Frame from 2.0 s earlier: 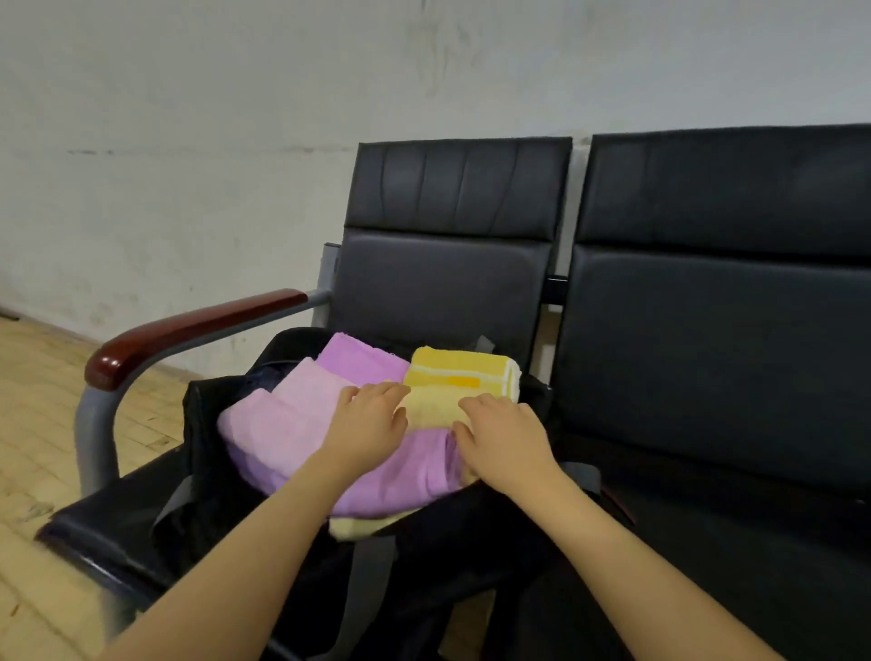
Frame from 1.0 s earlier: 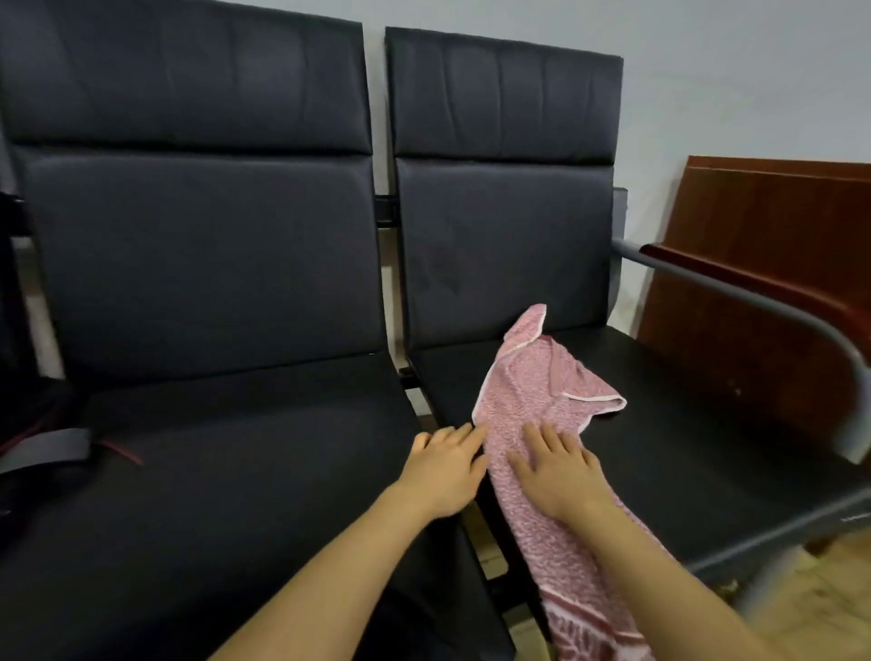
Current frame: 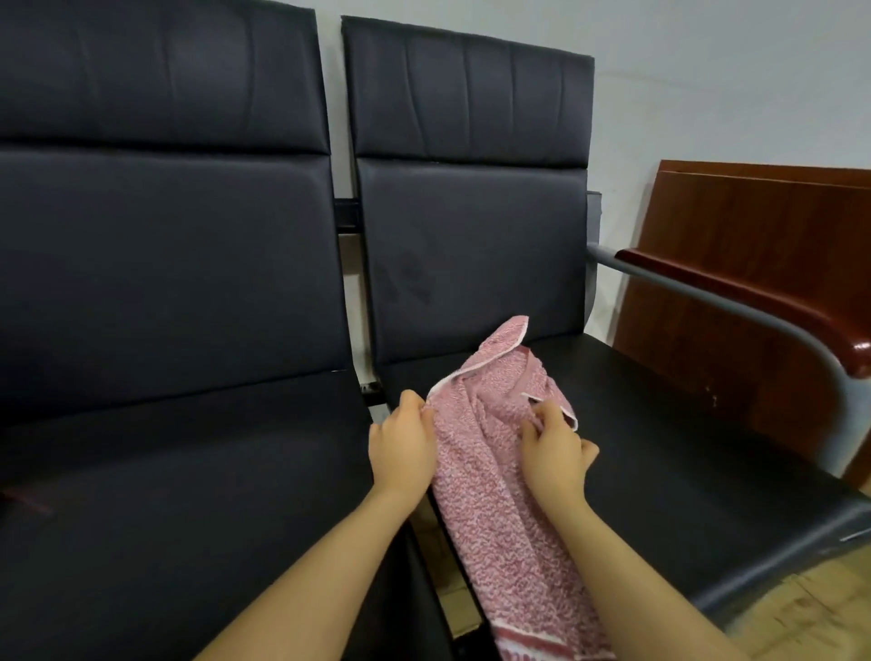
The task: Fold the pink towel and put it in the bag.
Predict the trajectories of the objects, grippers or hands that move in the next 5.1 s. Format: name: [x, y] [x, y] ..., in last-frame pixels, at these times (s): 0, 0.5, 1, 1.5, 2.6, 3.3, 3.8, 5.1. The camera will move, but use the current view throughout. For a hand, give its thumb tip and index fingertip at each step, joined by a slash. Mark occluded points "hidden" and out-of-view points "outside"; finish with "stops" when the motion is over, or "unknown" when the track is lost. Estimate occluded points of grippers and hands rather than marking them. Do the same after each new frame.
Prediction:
pink leaf-patterned towel: [497, 491] [342, 552] [206, 630] [203, 617] outside outside outside outside
left hand: [426, 402]/[425, 414] [181, 406]/[183, 422] [61, 520]/[55, 543] [89, 516]/[86, 528] outside outside outside outside
right hand: [531, 417]/[525, 418] [397, 382]/[400, 371] [249, 475]/[240, 438] [262, 472]/[270, 492] [258, 175]/[316, 121] [311, 102]/[304, 67] [282, 142]/[325, 102] [289, 132]/[290, 169]

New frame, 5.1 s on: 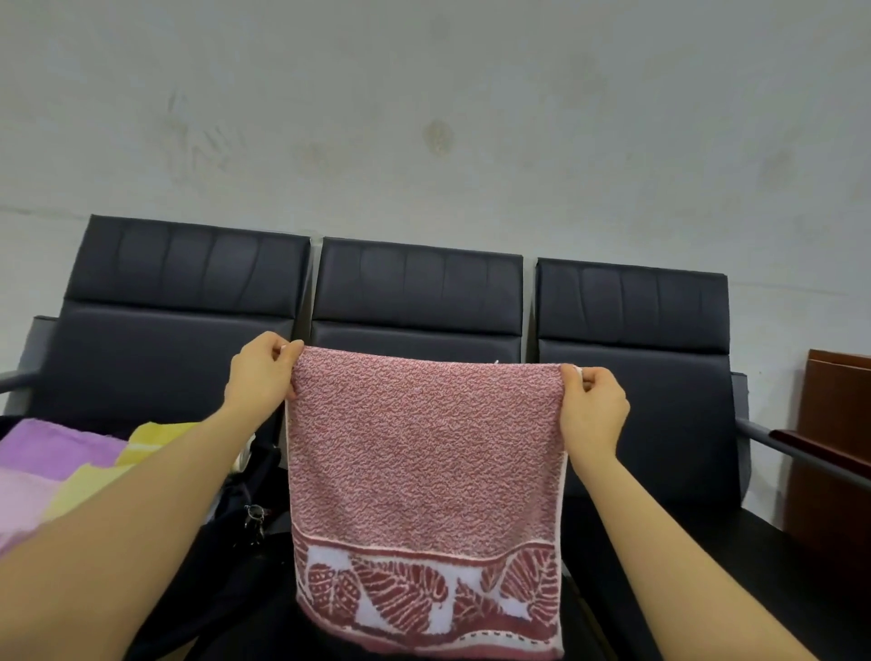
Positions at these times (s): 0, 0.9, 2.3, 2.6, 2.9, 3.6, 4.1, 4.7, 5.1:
pink leaf-patterned towel: [427, 497] [431, 432] [437, 565] [430, 561] [432, 594] [436, 625] [428, 624] [418, 621] [448, 621]
left hand: [297, 342]/[295, 360] [318, 397]/[322, 402] [357, 505]/[353, 493] [392, 538]/[383, 513] [386, 588]/[374, 550] [324, 633]/[320, 600] [332, 586]/[331, 547] [395, 547]/[399, 516] [433, 597]/[436, 577]
right hand: [571, 363]/[566, 376] [553, 405]/[545, 412] [516, 509]/[523, 502] [466, 549]/[475, 520] [488, 588]/[484, 549] [456, 615]/[452, 587] [412, 646]/[415, 602] [460, 571]/[454, 588] [476, 613]/[500, 633]

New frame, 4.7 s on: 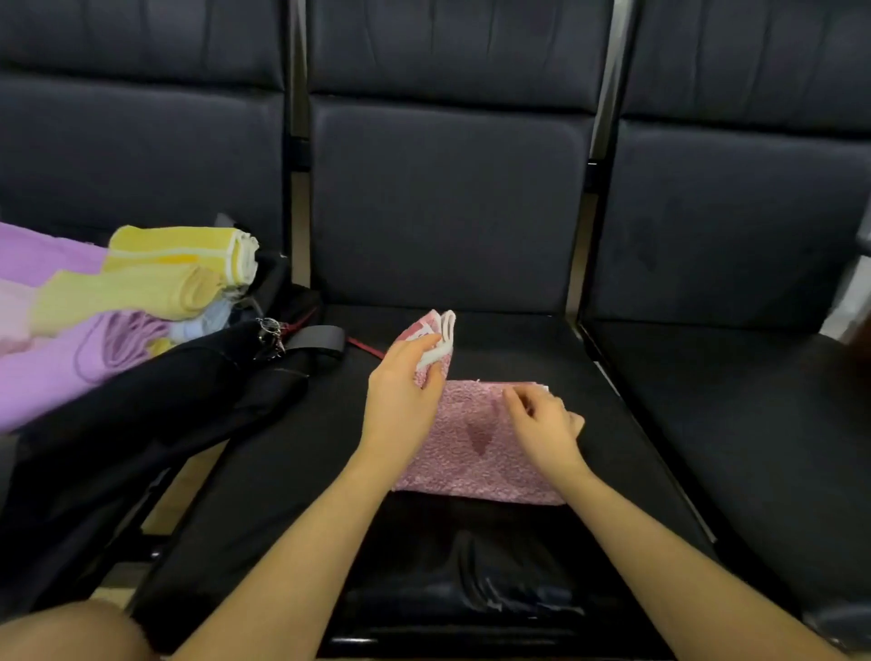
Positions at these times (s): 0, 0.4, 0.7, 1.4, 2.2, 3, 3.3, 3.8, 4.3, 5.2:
pink leaf-patterned towel: [463, 433] [494, 433] [480, 432] [500, 435] [474, 416] [470, 404] [479, 399] [486, 414] [470, 418] [448, 423]
left hand: [436, 363]/[439, 330] [478, 412]/[481, 393] [462, 439]/[447, 398] [495, 443]/[484, 401] [455, 426]/[449, 382] [468, 471]/[449, 440] [439, 427]/[448, 404] [434, 395]/[428, 368] [416, 385]/[402, 366] [407, 390]/[403, 354]
right hand: [509, 389]/[501, 404] [525, 428]/[549, 445] [525, 424]/[533, 426] [523, 410]/[524, 368] [494, 417]/[496, 384] [490, 459]/[486, 461] [498, 437]/[496, 423] [530, 409]/[535, 409] [511, 395]/[540, 373] [483, 409]/[489, 382]

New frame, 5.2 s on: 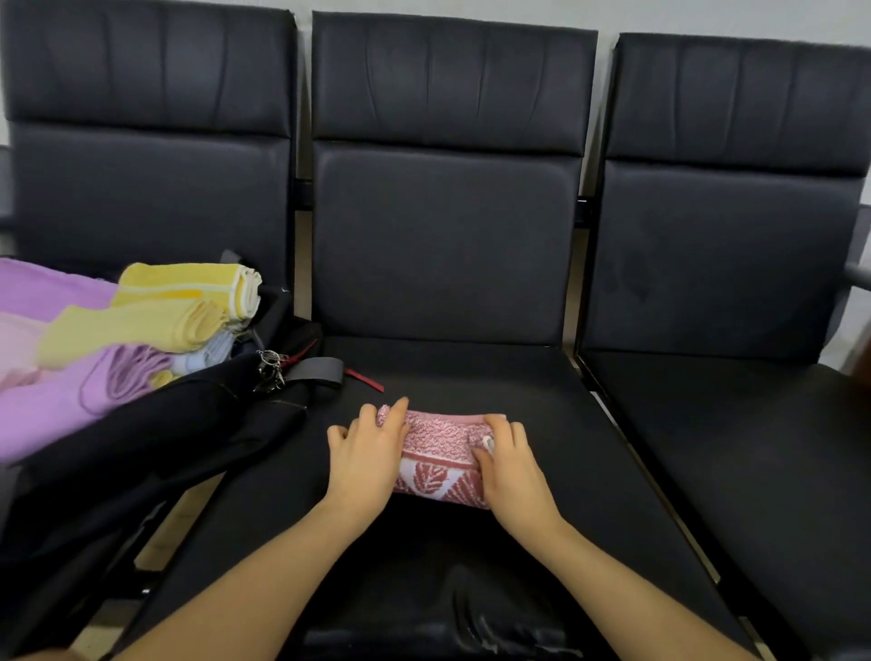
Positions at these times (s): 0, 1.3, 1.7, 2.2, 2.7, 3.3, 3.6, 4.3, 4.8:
pink leaf-patterned towel: [441, 455] [365, 301] [291, 248] [146, 270] [94, 331] [83, 361] [91, 367] [90, 358] [98, 367]
black duffel bag: [129, 436] [129, 436] [129, 436] [129, 436] [129, 436] [129, 436] [129, 436] [112, 442] [133, 453]
left hand: [399, 422]/[396, 385] [313, 254]/[313, 250] [210, 167]/[218, 180] [31, 193]/[57, 185] outside/[14, 245] [21, 277]/[47, 290] [35, 272]/[71, 290] outside/[3, 285] outside/[13, 315]
right hand: [475, 440]/[482, 413] [393, 265]/[391, 250] [300, 169]/[304, 161] [147, 159]/[159, 164] [86, 237]/[108, 246] [42, 267]/[85, 285] [52, 285]/[99, 291] [4, 283]/[41, 283] [5, 285]/[41, 306]

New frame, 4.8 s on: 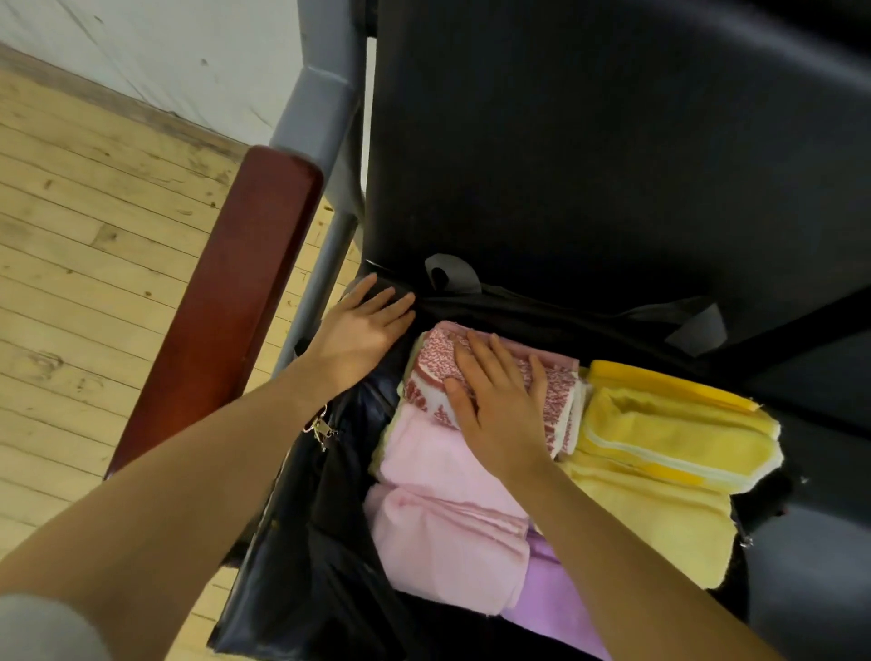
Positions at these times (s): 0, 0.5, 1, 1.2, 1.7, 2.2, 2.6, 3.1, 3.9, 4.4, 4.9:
pink leaf-patterned towel: [490, 387] [493, 397] [487, 396] [484, 415] stops
black duffel bag: [531, 484] [534, 493] [530, 504] [525, 503] [516, 499] [523, 502] [532, 503] [522, 497] stops
left hand: [371, 334]/[399, 311] [395, 318]/[402, 308] [438, 353]/[440, 322] [489, 344]/[486, 316] [468, 338]/[503, 325] [534, 287]/[525, 290] [561, 329]/[557, 331] [625, 349]/[606, 304] [682, 339]/[674, 313] [731, 386]/[707, 317] [737, 429]/[725, 389]
right hand: [454, 370]/[457, 348] [458, 399]/[474, 369] [496, 415]/[494, 390] [599, 406]/[604, 375] [599, 409]/[597, 371] [568, 410]/[572, 385] [624, 397]/[651, 373] [686, 326]/[670, 315] [686, 378]/[718, 349] [797, 361]/[764, 346] [804, 444]/[784, 421]

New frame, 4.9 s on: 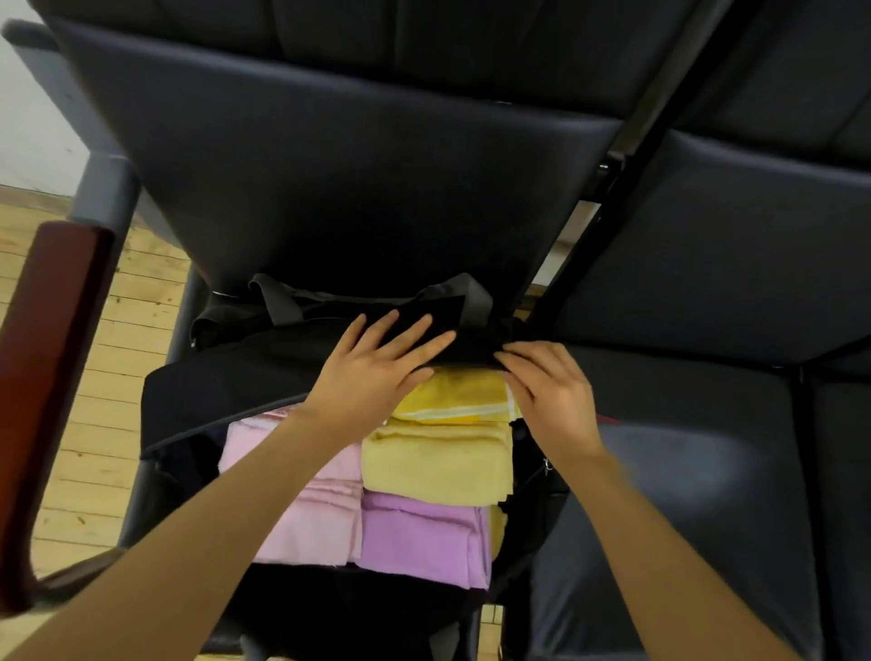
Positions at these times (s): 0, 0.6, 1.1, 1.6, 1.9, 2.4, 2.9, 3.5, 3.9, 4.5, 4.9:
black duffel bag: [367, 463] [348, 489] [363, 483] [351, 481] [318, 503] [334, 528] [329, 573] [337, 560] [334, 502] [351, 480] [353, 481]
left hand: [430, 362]/[442, 335] [356, 487]/[368, 463] [208, 524]/[204, 504] [188, 556]/[196, 547] [192, 574]/[202, 561] [195, 596]/[205, 581] [242, 601]/[254, 580] [292, 560]/[304, 532] [285, 439]/[292, 426] [342, 466]/[350, 430] [540, 478]/[537, 442]
right hand: [507, 365]/[502, 351] [438, 498]/[428, 478] [279, 556]/[275, 521] [274, 516]/[298, 490] [265, 526]/[279, 476] [318, 609]/[323, 594] [329, 612]/[341, 596] [407, 576]/[413, 561] [393, 453]/[395, 444] [400, 467]/[402, 449] [588, 476]/[579, 456]

